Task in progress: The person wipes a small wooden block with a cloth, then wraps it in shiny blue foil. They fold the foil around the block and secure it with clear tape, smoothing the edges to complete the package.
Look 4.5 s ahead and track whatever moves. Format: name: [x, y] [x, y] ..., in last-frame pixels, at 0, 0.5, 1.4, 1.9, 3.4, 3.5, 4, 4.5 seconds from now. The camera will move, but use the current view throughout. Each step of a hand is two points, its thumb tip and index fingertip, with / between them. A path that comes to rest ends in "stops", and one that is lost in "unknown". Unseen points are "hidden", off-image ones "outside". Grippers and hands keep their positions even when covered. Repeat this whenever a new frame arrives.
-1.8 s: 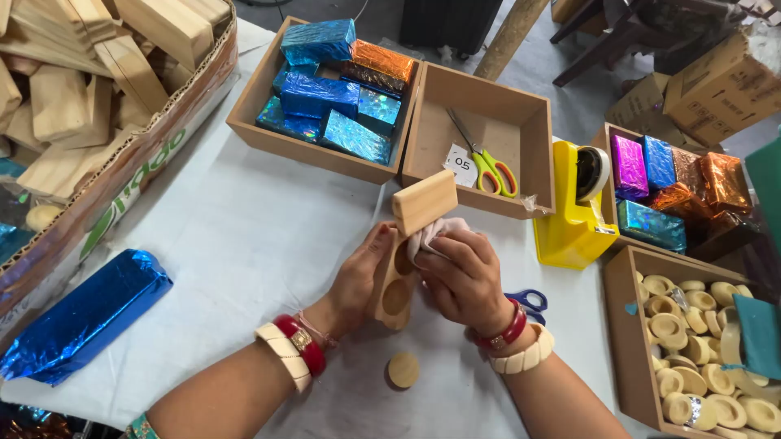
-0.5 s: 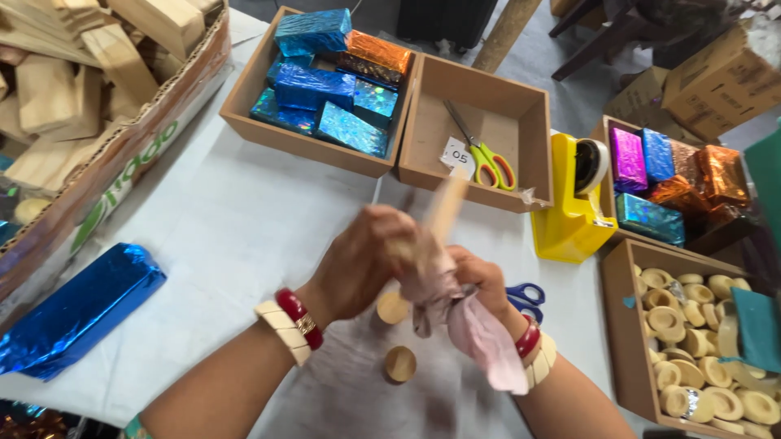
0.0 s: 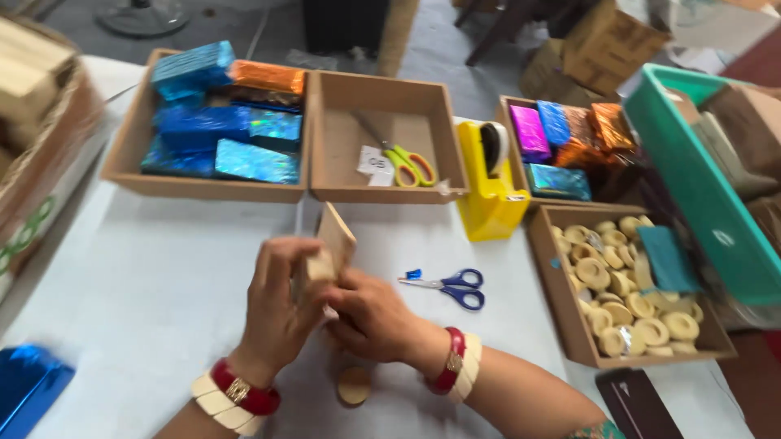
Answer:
small wooden block box with swivel lid: [325, 256] [290, 260] [286, 254] stops
pale pink cloth: [332, 312] [373, 265] [370, 258] [394, 260] [373, 280] [375, 276] [378, 281] [409, 333]
small round wooden cup: [354, 385] [354, 385] [355, 372] [359, 297] [340, 290] [343, 287] [348, 289] [343, 271]
small round wooden cup: [332, 336] [332, 336] [368, 284] hidden hidden hidden hidden hidden
left hand: [333, 286]/[313, 243] [314, 271]/[300, 252] [367, 352]/[353, 329] [362, 298]/[369, 279] [356, 296]/[358, 266] [358, 294]/[362, 261] [360, 304]/[358, 261] [355, 289]/[355, 247]
right hand: [332, 319]/[317, 297] [389, 253]/[374, 244] [376, 260]/[368, 258] [409, 277]/[395, 260] [379, 300]/[365, 282] [379, 298]/[369, 280] [381, 304]/[372, 292] [401, 291]/[378, 285]

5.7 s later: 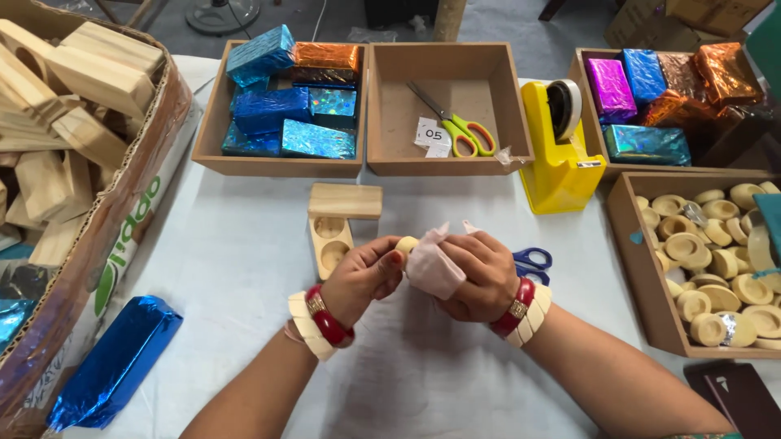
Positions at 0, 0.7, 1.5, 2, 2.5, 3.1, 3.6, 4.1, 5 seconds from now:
small wooden block box with swivel lid: [334, 228] [334, 228] [334, 228] [334, 228] [334, 228] [334, 228] [341, 233] [352, 258] [400, 240]
pale pink cloth: [436, 265] [475, 307] [471, 209] [475, 211] [476, 210] [477, 210] [476, 209] [479, 210] [390, 259]
small round wooden cup: hidden hidden [389, 254] [389, 254] [389, 253] [338, 224] [335, 226] [344, 249] hidden
small round wooden cup: [408, 248] [408, 245] [340, 250] [349, 255] [346, 255] [341, 256] [341, 256] [365, 272] hidden
left hand: [396, 251]/[417, 250] [414, 266]/[410, 229] [336, 247]/[328, 240] [352, 248]/[353, 236] [391, 257]/[395, 247] [342, 229]/[334, 218] [354, 225]/[334, 180] [373, 279]/[343, 200] [389, 274]/[364, 191]
right hand: [430, 281]/[424, 265] [462, 265]/[438, 263] [471, 220]/[480, 204] [473, 220]/[483, 208] [474, 221]/[484, 207] [474, 222]/[484, 208] [473, 223]/[484, 212] [474, 213]/[483, 205] [401, 281]/[378, 249]

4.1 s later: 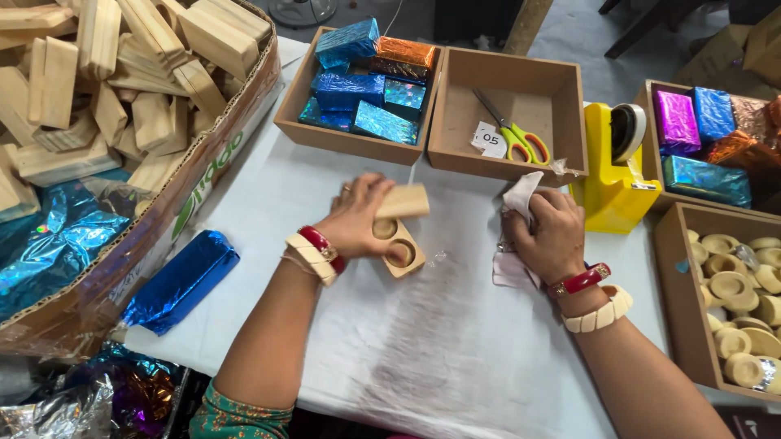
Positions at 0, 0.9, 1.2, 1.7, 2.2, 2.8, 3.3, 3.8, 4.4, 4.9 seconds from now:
small wooden block box with swivel lid: [394, 232] [445, 223] [436, 229] [446, 246] [437, 244] [452, 233] [447, 233] [450, 230] [456, 222] [435, 216]
pale pink cloth: [517, 213] [425, 244] [492, 207] [490, 223] [459, 264] [480, 200] [464, 203] [468, 196] [496, 189] [463, 197]
left hand: [405, 259]/[390, 182] [420, 260]/[414, 175] [420, 267]/[420, 182] [424, 274]/[430, 188] [423, 267]/[447, 220] [448, 266]/[439, 216] [444, 263]/[428, 184] [448, 261]/[432, 182] [447, 248]/[430, 201] [448, 237]/[426, 198]
right hand: [512, 215]/[522, 209] [432, 267]/[416, 233] [485, 232]/[475, 206] [474, 250]/[479, 224] [477, 274]/[463, 267] [484, 208]/[484, 205] [471, 223]/[467, 207] [476, 214]/[476, 207] [500, 200]/[500, 204] [476, 231]/[464, 193]

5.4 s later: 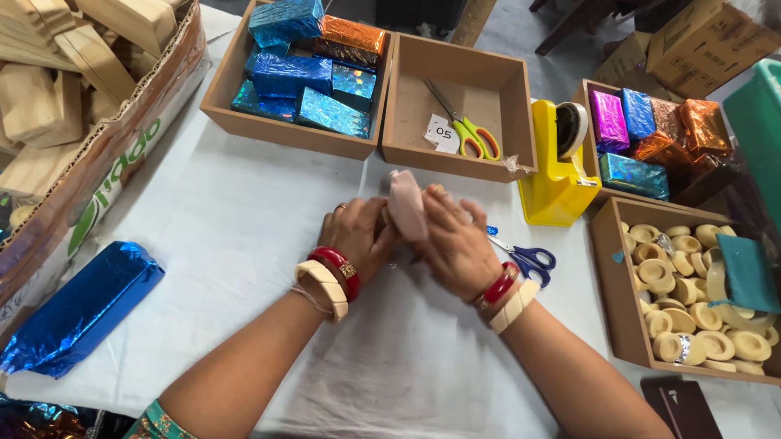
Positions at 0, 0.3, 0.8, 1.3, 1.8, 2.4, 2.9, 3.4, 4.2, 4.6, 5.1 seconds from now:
small wooden block box with swivel lid: [397, 227] [413, 212] [413, 215] [414, 222] [409, 235] [413, 230] [407, 247] [398, 246] [390, 223] [398, 225] [406, 232]
pale pink cloth: [408, 207] [461, 191] [484, 194] [455, 212] [433, 207] [451, 211] [430, 220] [420, 224] [419, 235] [406, 257] [461, 221]
left hand: [395, 224]/[386, 206] [419, 254]/[387, 192] [409, 237]/[393, 207] [410, 238]/[399, 211] [402, 236]/[389, 216] [401, 263]/[397, 203] [407, 277]/[398, 197] [407, 276]/[397, 194] [397, 251]/[386, 206] [396, 245]/[397, 208] [401, 259]/[398, 209]
right hand: [420, 247]/[414, 213] [460, 212]/[457, 187] [486, 202]/[484, 188] [461, 222]/[454, 193] [447, 237]/[434, 208] [461, 227]/[449, 205] [433, 240]/[425, 224] [426, 253]/[417, 228] [430, 264]/[418, 247] [420, 286]/[407, 256] [454, 240]/[452, 209]

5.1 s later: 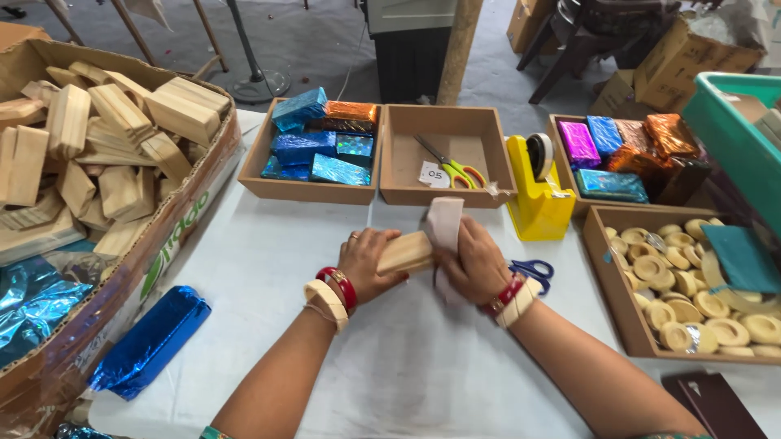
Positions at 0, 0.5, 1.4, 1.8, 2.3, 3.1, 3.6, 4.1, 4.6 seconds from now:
small wooden block box with swivel lid: [406, 252] [407, 254] [407, 262] [411, 249] [417, 266] [397, 260] [393, 249] [406, 266] [400, 266]
pale pink cloth: [444, 232] [459, 237] [492, 235] stops
left hand: [405, 277]/[397, 234] [407, 279]/[399, 235] [406, 288]/[399, 228] [365, 230]/[367, 228] [413, 290]/[414, 234] [411, 274]/[380, 205] [401, 273]/[367, 200] [404, 299]/[404, 240] [340, 264]/[341, 250]
right hand: [443, 250]/[438, 225] [458, 236]/[460, 228] [413, 286]/[405, 237] [415, 274]/[415, 227] [418, 285]/[413, 240] [399, 304]/[388, 245] [400, 310]/[391, 250] [411, 291]/[410, 226] [409, 292]/[412, 226]

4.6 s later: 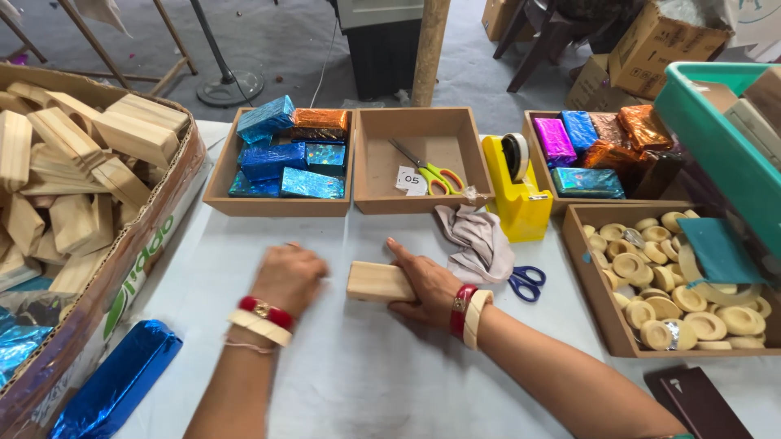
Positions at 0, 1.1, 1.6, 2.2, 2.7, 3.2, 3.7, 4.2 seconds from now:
small wooden block box with swivel lid: [382, 282] hidden hidden hidden hidden hidden hidden [367, 260]
left hand: [321, 283]/[321, 268] outside outside outside outside outside outside outside

